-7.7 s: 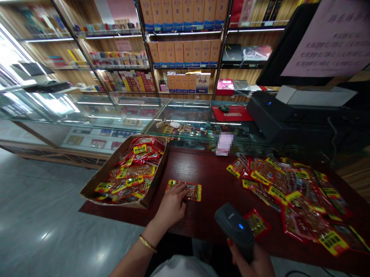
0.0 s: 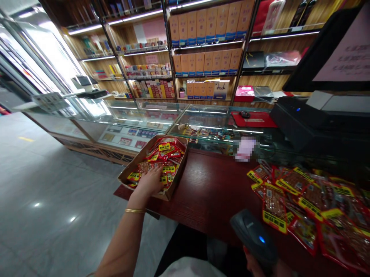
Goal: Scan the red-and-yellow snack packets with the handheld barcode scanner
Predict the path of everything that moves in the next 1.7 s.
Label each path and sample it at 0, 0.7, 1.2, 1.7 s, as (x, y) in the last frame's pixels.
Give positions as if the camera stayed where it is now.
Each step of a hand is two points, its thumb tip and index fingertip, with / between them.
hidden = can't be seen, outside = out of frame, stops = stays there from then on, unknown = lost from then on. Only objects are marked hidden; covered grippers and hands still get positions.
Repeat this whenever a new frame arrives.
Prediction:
red-and-yellow snack packet: hidden (214, 180) (228, 188) (221, 183)
left hand: (163, 184)/(165, 170) (200, 171)/(200, 175) (222, 185)/(217, 179) (218, 188)/(219, 182)

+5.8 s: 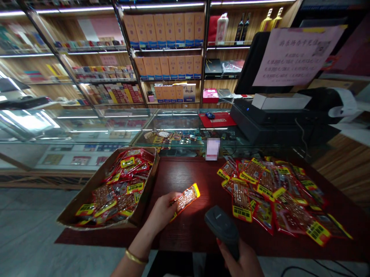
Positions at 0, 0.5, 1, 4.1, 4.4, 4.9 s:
black handheld barcode scanner: (223, 227) (218, 221) (213, 215) hidden hidden hidden
red-and-yellow snack packet: (185, 200) (179, 193) (184, 195) (233, 194) stops
red-and-yellow snack packet: hidden hidden hidden (186, 201) (183, 198) (179, 194)
left hand: (180, 203)/(186, 197) (174, 197)/(179, 193) (180, 201)/(184, 194) (174, 216)/(187, 202) (175, 213)/(183, 199) (168, 203)/(176, 196)

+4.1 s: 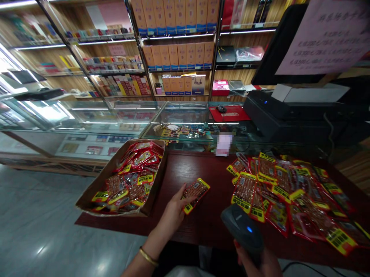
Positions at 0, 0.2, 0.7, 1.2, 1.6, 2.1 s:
red-and-yellow snack packet: (195, 195) (192, 192) (188, 187) (189, 188) (193, 191) (195, 191)
left hand: (183, 209)/(196, 196) (184, 206)/(193, 193) (177, 196)/(185, 190) (179, 195)/(186, 191) (182, 197)/(190, 193) (185, 199)/(192, 193)

